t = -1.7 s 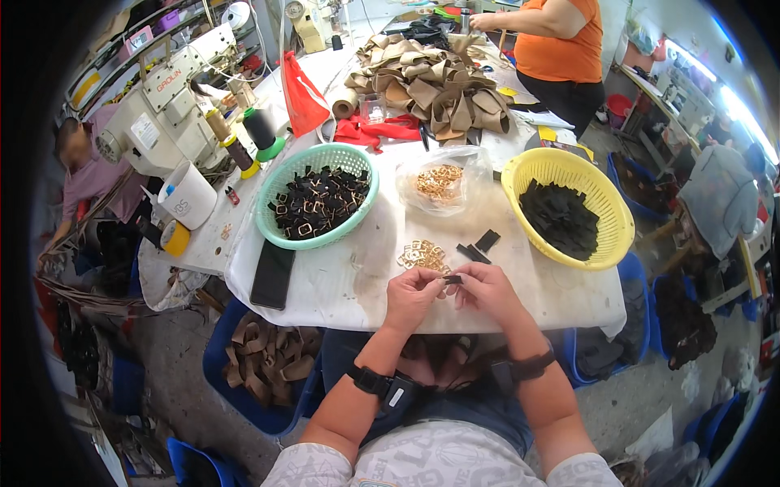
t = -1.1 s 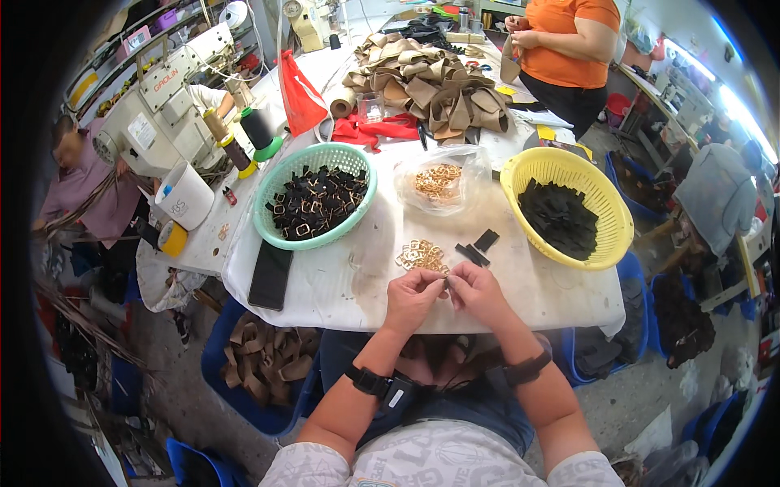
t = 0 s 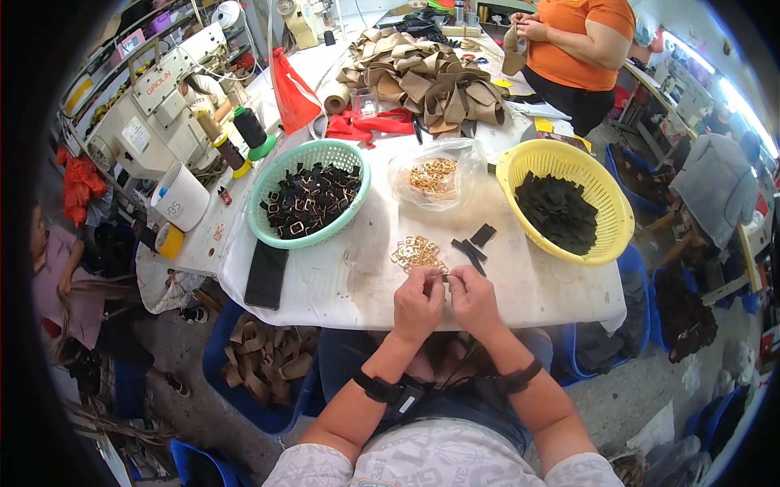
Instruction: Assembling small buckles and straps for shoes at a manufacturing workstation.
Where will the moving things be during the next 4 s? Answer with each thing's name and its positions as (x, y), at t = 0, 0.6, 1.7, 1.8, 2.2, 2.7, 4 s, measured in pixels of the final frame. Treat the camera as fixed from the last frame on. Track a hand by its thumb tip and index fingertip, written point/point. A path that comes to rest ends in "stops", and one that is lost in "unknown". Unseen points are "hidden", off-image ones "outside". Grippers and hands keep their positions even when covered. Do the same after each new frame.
left hand: (438, 277)/(436, 271) (440, 280)/(444, 268) (451, 289)/(451, 292) (451, 291)/(451, 294) (442, 289)/(443, 295) stops
right hand: (453, 278)/(454, 275) (457, 274)/(454, 279) (460, 279)/(460, 283) (460, 280)/(460, 284) (449, 285)/(451, 285) (438, 294)/(450, 285) (456, 284)/(458, 281)

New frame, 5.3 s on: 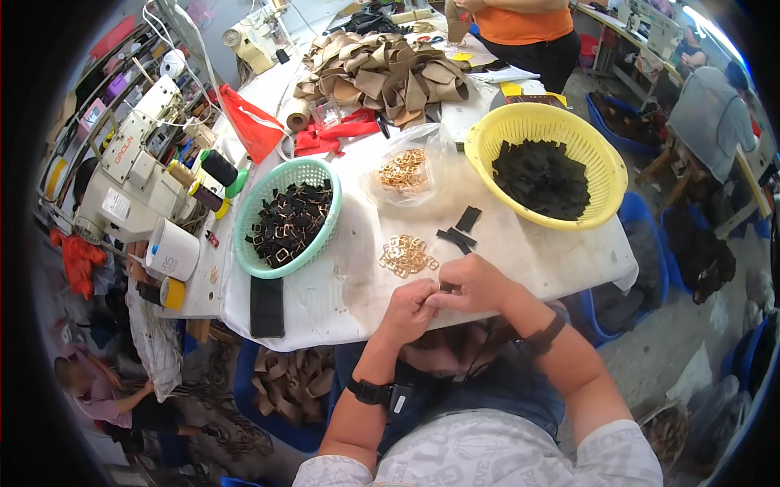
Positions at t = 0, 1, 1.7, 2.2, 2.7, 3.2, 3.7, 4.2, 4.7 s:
gold metal buckle: (439, 290) (442, 302) (445, 301) (449, 302) (453, 302) (448, 296) (435, 282) stops
short black strap: (446, 287) (448, 300) (451, 300) (457, 301) (460, 300) (451, 295) (435, 279) (438, 280) (441, 283)
left hand: (439, 295)/(440, 302) (437, 311)/(441, 306) (439, 310)/(445, 304) (444, 310)/(446, 306) (444, 309)/(448, 307) (443, 301)/(447, 302) (431, 282)/(437, 292) (432, 286)/(437, 293) (436, 289)/(440, 293)
right hand: (434, 303)/(456, 290) (444, 309)/(463, 299) (446, 309)/(463, 298) (452, 310)/(466, 298) (456, 306)/(470, 296) (450, 304)/(464, 294) (446, 279)/(441, 273) (446, 279)/(443, 277) (449, 279)/(444, 280)

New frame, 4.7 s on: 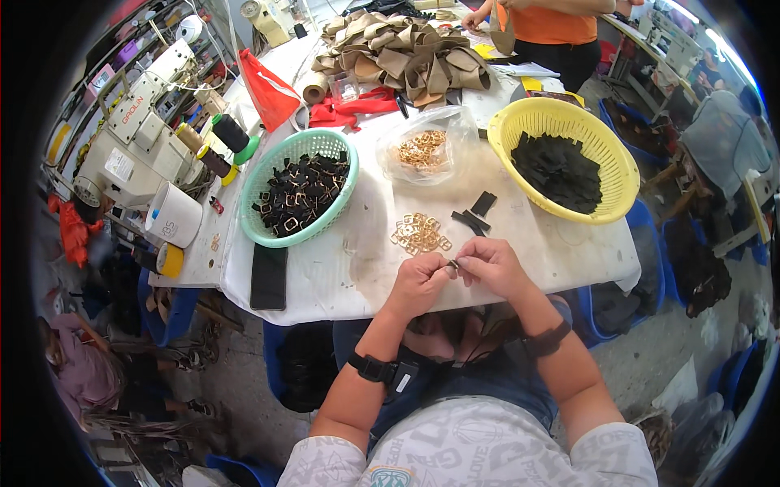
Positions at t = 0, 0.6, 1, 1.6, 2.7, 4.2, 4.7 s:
right hand: (462, 261)/(457, 261) (462, 259)/(456, 261) (463, 258)/(457, 260) (460, 271)/(459, 278) (461, 268)/(459, 273) (461, 266)/(457, 265) (453, 279)/(452, 260)

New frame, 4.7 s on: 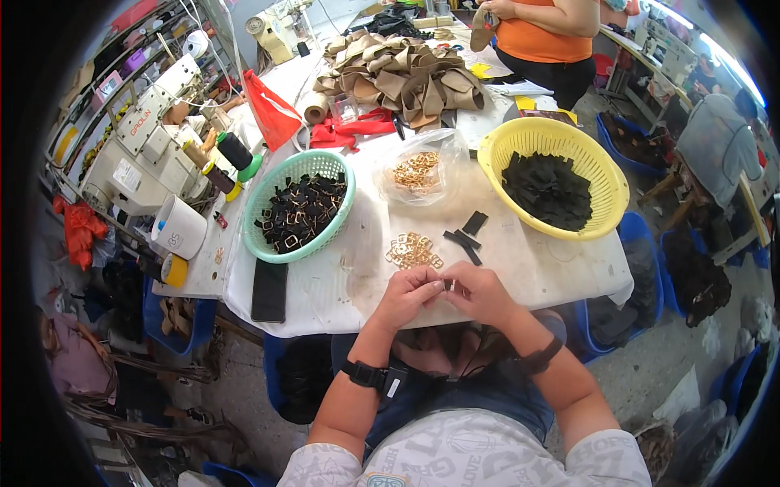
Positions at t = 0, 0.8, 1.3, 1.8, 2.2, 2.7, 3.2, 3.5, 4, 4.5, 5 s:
gold metal buckle: (445, 284) (446, 280) (447, 280) (448, 280) (446, 283) (446, 280) (438, 274) (377, 249) (278, 206) hidden hidden
short black strap: (447, 284) (446, 280) (445, 280) (446, 281) (447, 283) (448, 279) (440, 275) (378, 248) (278, 204) hidden hidden
left hand: (441, 284)/(441, 288) (438, 282)/(441, 284) (438, 282)/(442, 287) (439, 283)/(441, 287) (440, 286)/(440, 286) (440, 284)/(439, 286) (433, 275)/(433, 279) (343, 228)/(344, 230) (290, 212)/(284, 204) (488, 431)/(474, 411) (392, 292)/(391, 284)
right hand: (444, 296)/(443, 278) (451, 290)/(446, 273) (456, 284)/(448, 273) (457, 283)/(449, 273) (453, 279)/(452, 282) (454, 273)/(455, 282) (460, 262)/(458, 271) (466, 262)/(464, 272) (461, 260)/(461, 272) (470, 255)/(471, 278) (471, 250)/(471, 271)

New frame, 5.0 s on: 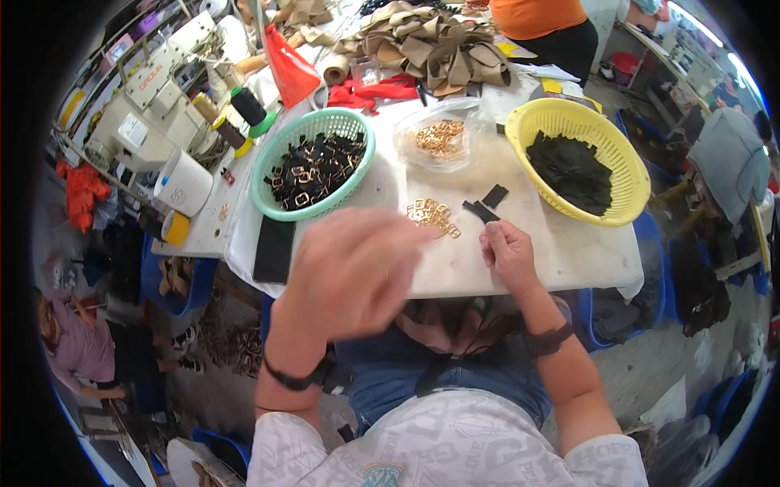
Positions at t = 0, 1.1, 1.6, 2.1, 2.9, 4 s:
gold metal buckle: hidden (423, 230) (438, 234) (451, 238) (454, 245) (452, 250)
short black strap: (486, 212) (475, 206) (458, 221) (455, 231) (459, 238) (456, 238)
left hand: (417, 254)/(418, 244) (416, 220)/(418, 215) (431, 231)/(434, 225) (448, 245)/(450, 234) (451, 248)/(453, 238) (448, 251)/(454, 235)
right hand: (490, 223)/(487, 245) (485, 220)/(483, 203) (467, 240)/(461, 231) (463, 238)/(463, 238) (465, 238)/(467, 242) (459, 241)/(461, 243)

